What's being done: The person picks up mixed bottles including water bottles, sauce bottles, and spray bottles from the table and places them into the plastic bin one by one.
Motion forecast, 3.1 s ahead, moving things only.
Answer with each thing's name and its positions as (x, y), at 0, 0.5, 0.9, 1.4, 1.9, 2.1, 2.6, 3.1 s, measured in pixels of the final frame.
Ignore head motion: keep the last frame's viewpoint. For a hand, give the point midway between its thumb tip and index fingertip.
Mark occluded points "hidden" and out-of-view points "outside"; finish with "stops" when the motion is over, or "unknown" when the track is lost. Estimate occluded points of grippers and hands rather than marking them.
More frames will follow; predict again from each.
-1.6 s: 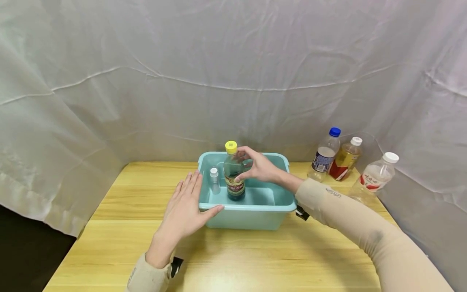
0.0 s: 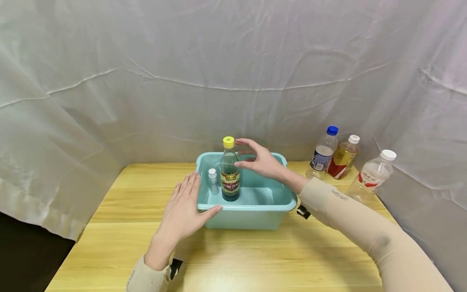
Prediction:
right hand: (237, 152) (259, 147) (281, 149) (315, 152) (337, 153) (336, 152) (332, 146) (330, 143)

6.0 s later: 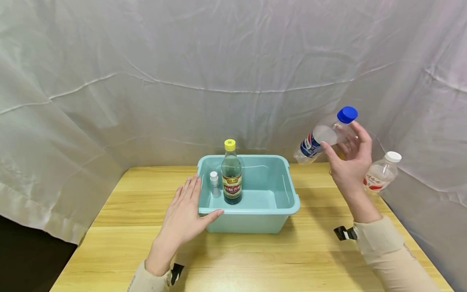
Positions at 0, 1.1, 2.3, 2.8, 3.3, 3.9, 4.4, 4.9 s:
blue-capped Pepsi bottle: (323, 137) (285, 142) (259, 161) (256, 167) (253, 172) stops
right hand: (338, 134) (298, 137) (266, 154) (261, 155) (258, 161) (257, 162) (257, 161) (258, 158)

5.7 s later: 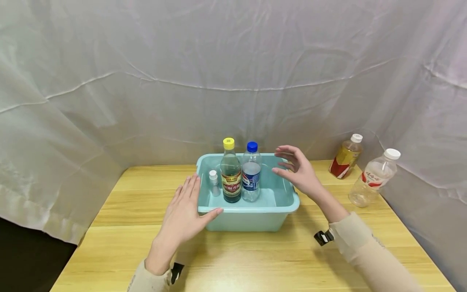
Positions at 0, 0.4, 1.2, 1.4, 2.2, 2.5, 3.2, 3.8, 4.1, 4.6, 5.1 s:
clear water bottle with red and white label: (374, 178) (374, 178) (374, 178) (374, 178) (374, 178) (374, 178) (374, 178) (375, 178) (376, 179) (373, 176) (368, 168)
right hand: (278, 158) (295, 165) (349, 171) (366, 173) (400, 174) (394, 173) (388, 171) (387, 172) (387, 173) (388, 171) (386, 166)

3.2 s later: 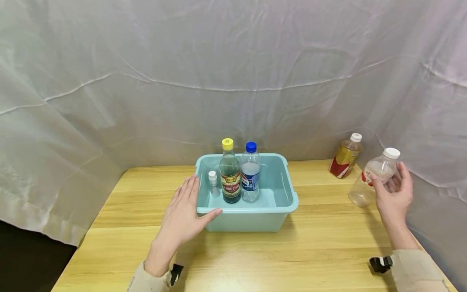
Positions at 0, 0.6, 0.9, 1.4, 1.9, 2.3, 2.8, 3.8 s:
clear water bottle with red and white label: (374, 177) (374, 178) (375, 179) (372, 175) (366, 167) (363, 162) (352, 155) (296, 162)
right hand: (388, 170) (387, 171) (387, 173) (388, 170) (386, 165) (385, 162) (375, 158) (316, 160)

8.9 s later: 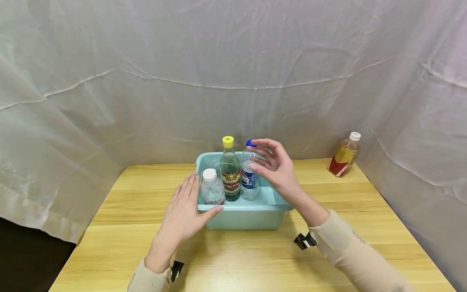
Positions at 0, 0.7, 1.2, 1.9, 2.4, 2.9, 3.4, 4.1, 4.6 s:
right hand: (255, 154) (303, 151) (333, 155) (350, 151) (355, 146) (356, 144) (354, 147) stops

